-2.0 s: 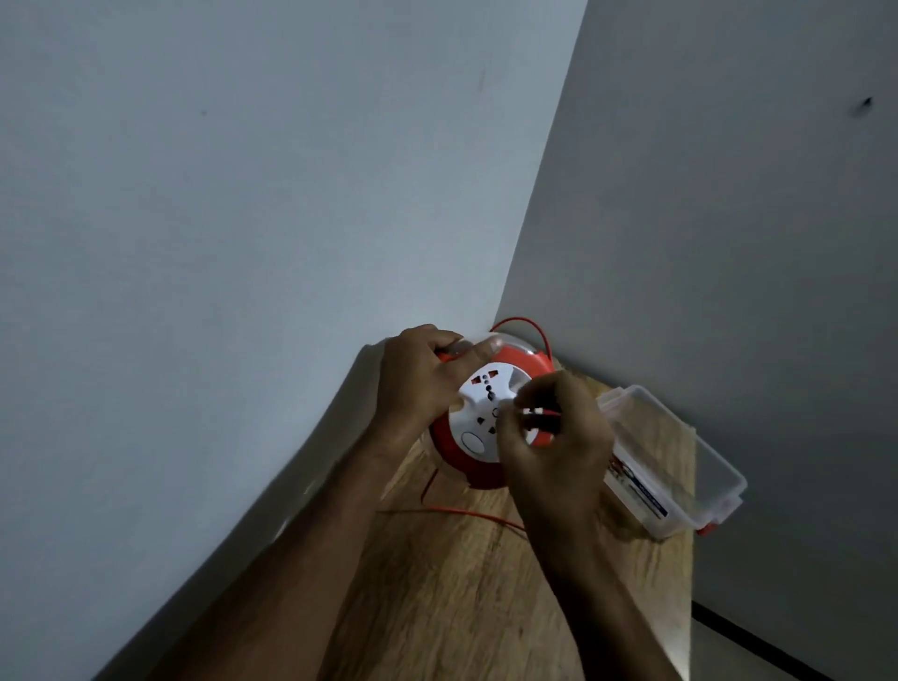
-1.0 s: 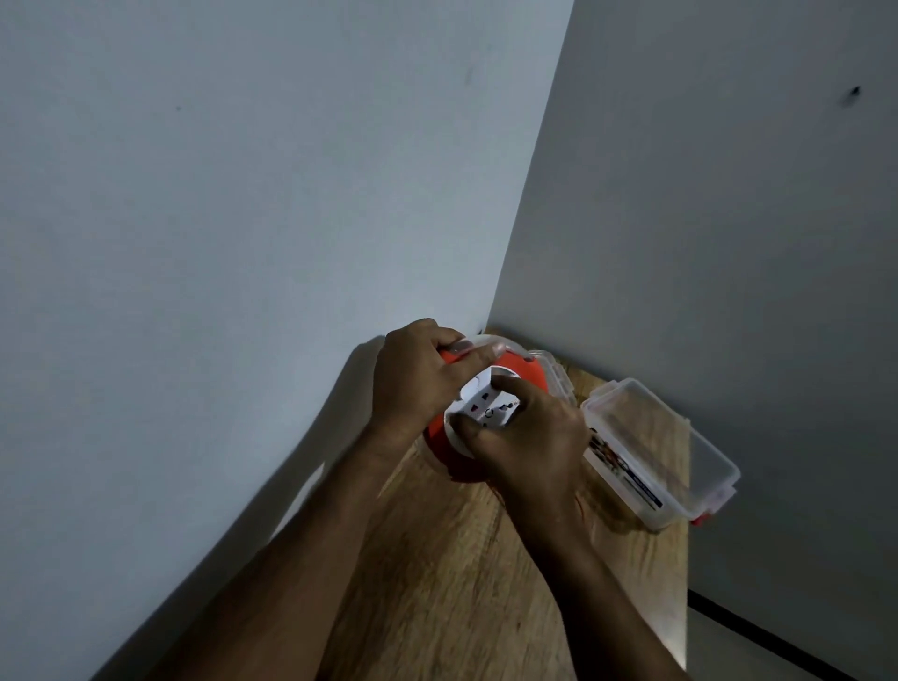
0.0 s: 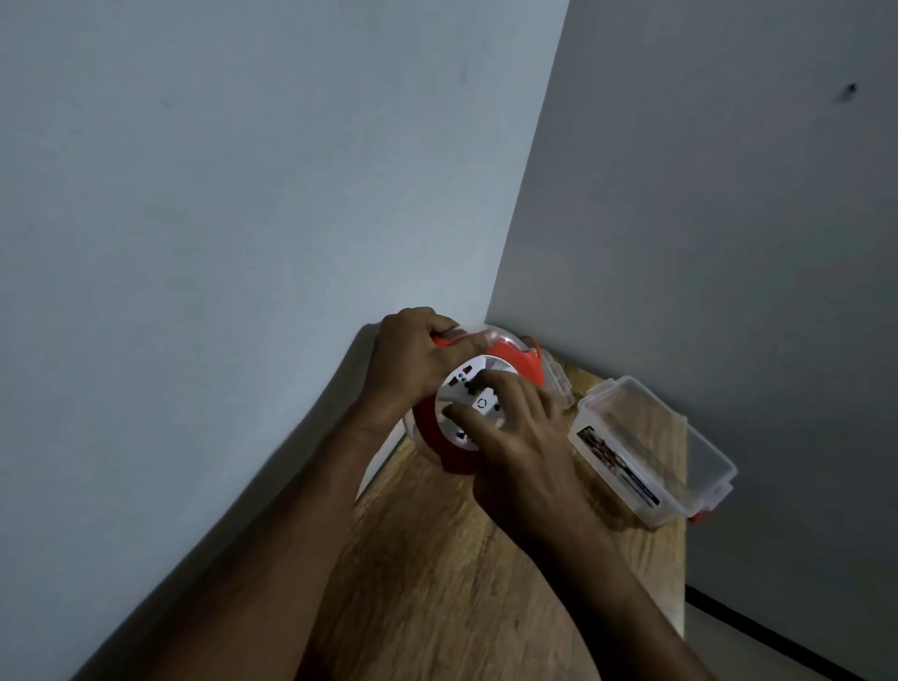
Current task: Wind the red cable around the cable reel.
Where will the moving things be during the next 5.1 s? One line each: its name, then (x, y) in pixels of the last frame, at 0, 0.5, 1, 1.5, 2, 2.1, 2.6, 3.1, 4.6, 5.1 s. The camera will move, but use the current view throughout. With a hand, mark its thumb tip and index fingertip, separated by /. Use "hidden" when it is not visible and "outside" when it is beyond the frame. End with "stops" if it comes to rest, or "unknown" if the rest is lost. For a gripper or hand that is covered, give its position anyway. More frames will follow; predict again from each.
red and white cable reel: (478, 400) (478, 412) (491, 410) (480, 401) (469, 418) (467, 418) (485, 412) (477, 404) (494, 398) (478, 417)
left hand: (492, 326)/(460, 351) (509, 343)/(482, 346) (521, 352)/(489, 340) (495, 331)/(470, 339) (507, 352)/(473, 365) (509, 353)/(473, 367) (518, 350)/(485, 355) (510, 337)/(480, 350) (507, 328)/(478, 352) (517, 355)/(476, 370)
right hand: (466, 451)/(455, 404) (456, 448)/(472, 383) (484, 392)/(501, 410) (472, 439)/(472, 403) (472, 468)/(449, 411) (469, 464)/(449, 406) (459, 398)/(504, 384) (468, 451)/(472, 386) (487, 406)/(501, 404) (482, 474)/(460, 418)

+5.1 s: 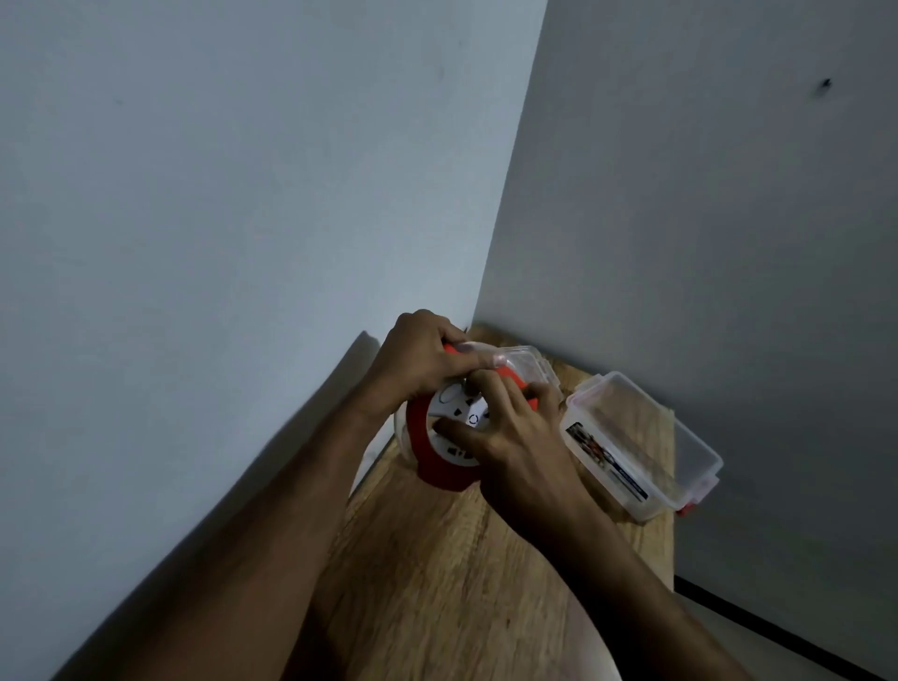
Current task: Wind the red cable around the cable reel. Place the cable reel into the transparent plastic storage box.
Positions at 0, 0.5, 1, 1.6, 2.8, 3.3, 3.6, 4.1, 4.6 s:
red and white cable reel: (466, 417) (476, 413) (484, 405) (490, 396) (441, 497) (429, 510) stops
left hand: (504, 354)/(463, 369) (510, 344)/(477, 356) (505, 333)/(481, 336) (502, 322)/(465, 353) (426, 459)/(423, 438) (413, 474)/(414, 457) (412, 477)/(414, 460) (452, 440)/(445, 417) (535, 417)/(530, 394)
right hand: (471, 474)/(448, 418) (461, 445)/(473, 386) (452, 416)/(490, 368) (490, 387)/(514, 373) (466, 473)/(478, 451) (451, 489)/(455, 469) (449, 487)/(453, 469) (493, 474)/(516, 456) (596, 456)/(616, 442)

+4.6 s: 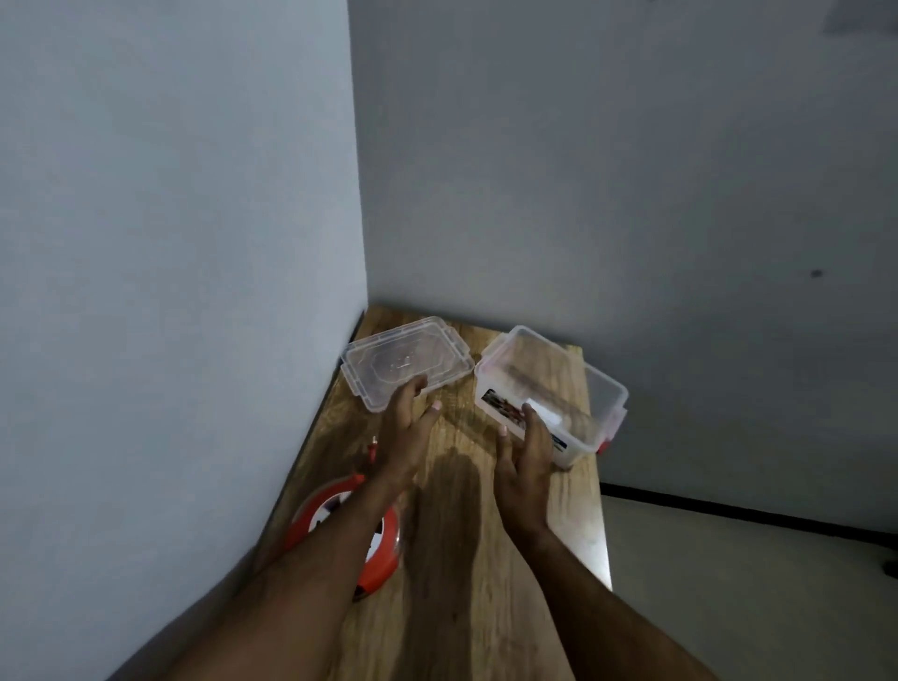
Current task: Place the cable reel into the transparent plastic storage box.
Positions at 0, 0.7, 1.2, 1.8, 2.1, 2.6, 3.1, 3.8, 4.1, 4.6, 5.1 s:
red and white cable reel: (344, 534) (344, 534) (344, 534) (344, 534) (344, 534) (344, 534) (344, 534) (344, 534) (340, 536) (341, 485) (482, 458)
transparent plastic storage box: (549, 397) (549, 393) (546, 390) (538, 402) (522, 428) (519, 492) (515, 515) stops
left hand: (439, 402)/(430, 377) (492, 344)/(479, 330) (504, 338)/(503, 332) (483, 360)/(479, 346) (465, 398)/(458, 376) (458, 484)/(443, 451) (450, 502)/(429, 468) (290, 502)/(256, 484) (311, 547)/(289, 538) (302, 503)/(274, 471) (437, 425)/(432, 408)
right hand: (506, 428)/(524, 406) (607, 398)/(638, 390) (596, 411)/(628, 387) (598, 414)/(619, 384) (590, 438)/(606, 401) (598, 503)/(612, 458) (589, 522)/(614, 480) (358, 508)/(363, 463) (355, 520)/(377, 489) (338, 430)/(367, 418) (546, 415)/(567, 393)

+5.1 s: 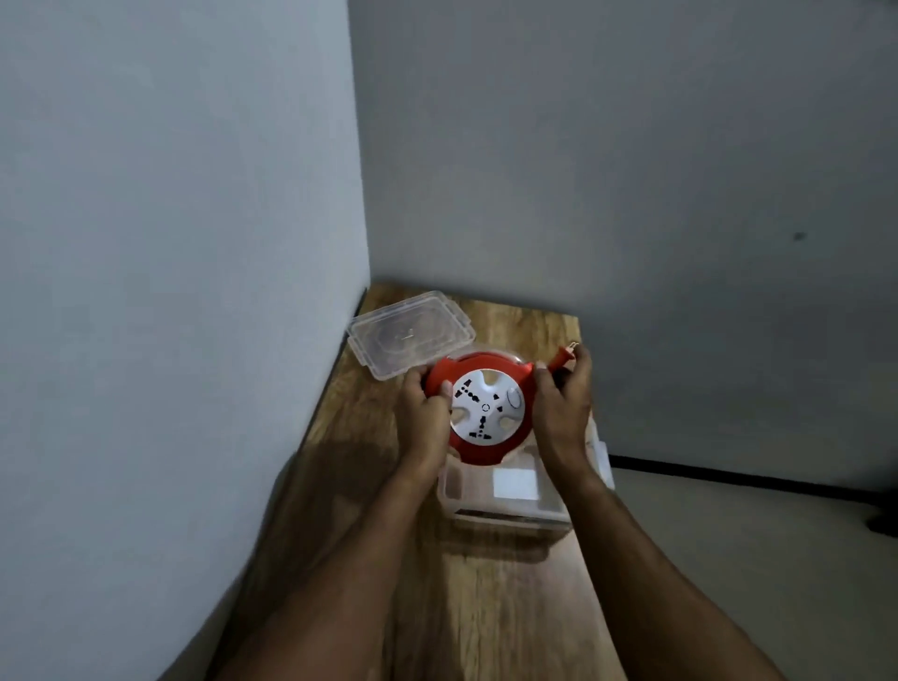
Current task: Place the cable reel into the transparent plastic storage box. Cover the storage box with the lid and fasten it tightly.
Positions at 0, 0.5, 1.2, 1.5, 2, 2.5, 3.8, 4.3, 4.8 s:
red and white cable reel: (485, 407) (521, 460) (509, 468) (507, 468) (498, 465) stops
transparent plastic lid: (411, 334) (411, 334) (411, 334) (411, 334) (411, 334) (411, 334) (407, 324) (439, 322) (488, 355)
left hand: (443, 380)/(437, 365) (487, 424)/(486, 416) (486, 440)/(479, 418) (488, 442)/(477, 405) (471, 415)/(470, 392) (366, 336)/(342, 330) (378, 327)/(350, 325) (399, 328)/(374, 317) (420, 348)/(426, 348)
right hand: (543, 364)/(562, 345) (581, 435)/(592, 417) (535, 469)/(549, 447) (536, 455)/(545, 448) (542, 428)/(541, 419) (459, 322)/(466, 305) (458, 321)/(459, 313) (495, 317)/(495, 307) (576, 372)/(565, 357)

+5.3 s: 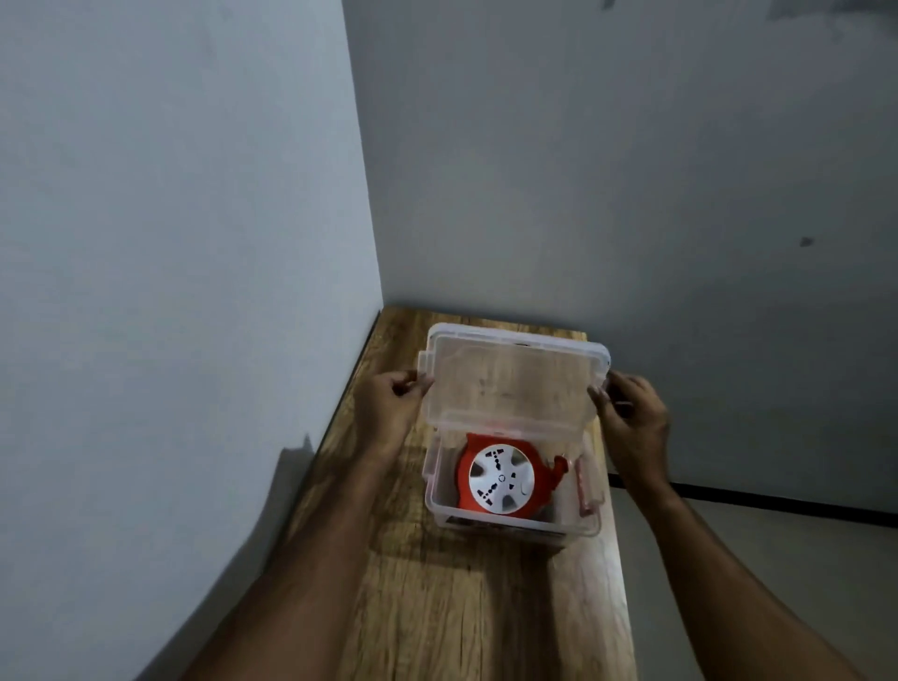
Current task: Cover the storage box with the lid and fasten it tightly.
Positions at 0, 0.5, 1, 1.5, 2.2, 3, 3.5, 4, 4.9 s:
red and white cable reel: (501, 477) (501, 477) (501, 477) (482, 462) (475, 446) stops
transparent plastic storage box: (512, 484) (512, 484) (512, 484) (493, 469) (489, 464) stops
transparent plastic lid: (514, 382) (512, 462) (511, 469) (492, 457) stops
left hand: (430, 375)/(425, 384) (442, 438)/(428, 467) (444, 449)/(434, 475) (425, 434)/(404, 422) (489, 453)/(464, 406) (456, 425)/(436, 397) (433, 429)/(407, 426) (482, 434)/(441, 387) (446, 436)/(445, 442)
right hand: (590, 393)/(599, 377) (586, 442)/(586, 441) (588, 454)/(593, 455) (568, 438)/(564, 444) (562, 441)/(563, 451) (496, 443)/(519, 411) (496, 441)/(519, 410) (494, 443)/(519, 411) (533, 437)/(535, 439)

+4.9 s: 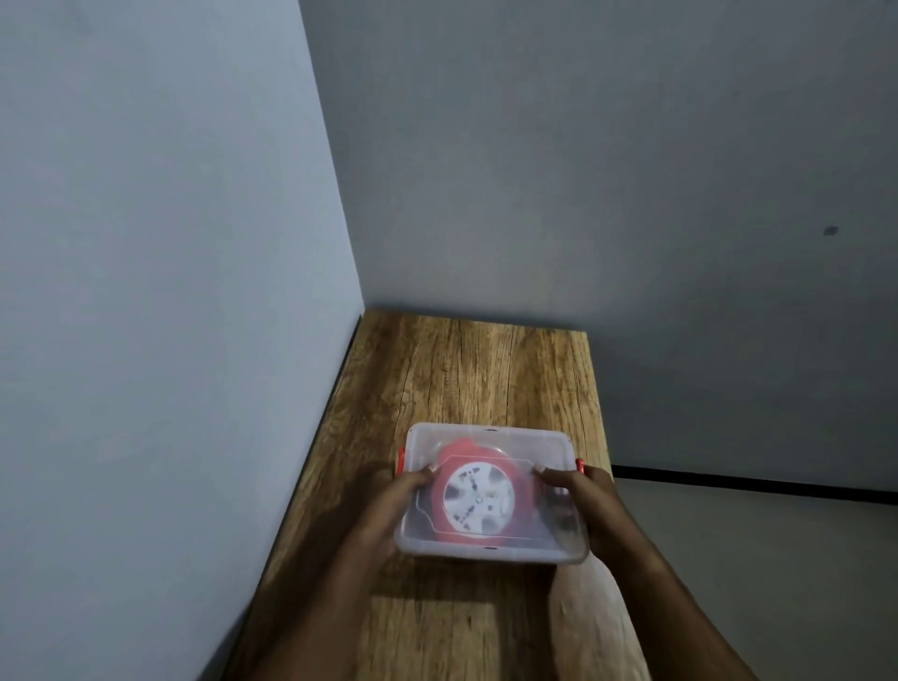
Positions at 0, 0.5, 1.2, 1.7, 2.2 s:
red and white cable reel: (478, 496) (466, 377) (465, 327) (468, 314) (468, 314)
transparent plastic storage box: (491, 498) (478, 384) (473, 332) (472, 320) (472, 320)
transparent plastic lid: (491, 491) (478, 374) (474, 324) (473, 313) (473, 313)
left hand: (438, 474)/(438, 478) (435, 362)/(433, 368) (441, 317)/(440, 326) (468, 338)/(459, 316) (467, 367)/(454, 326)
right hand: (537, 471)/(538, 468) (520, 363)/(523, 362) (509, 314)/(510, 319) (473, 333)/(486, 306) (472, 323)/(490, 305)

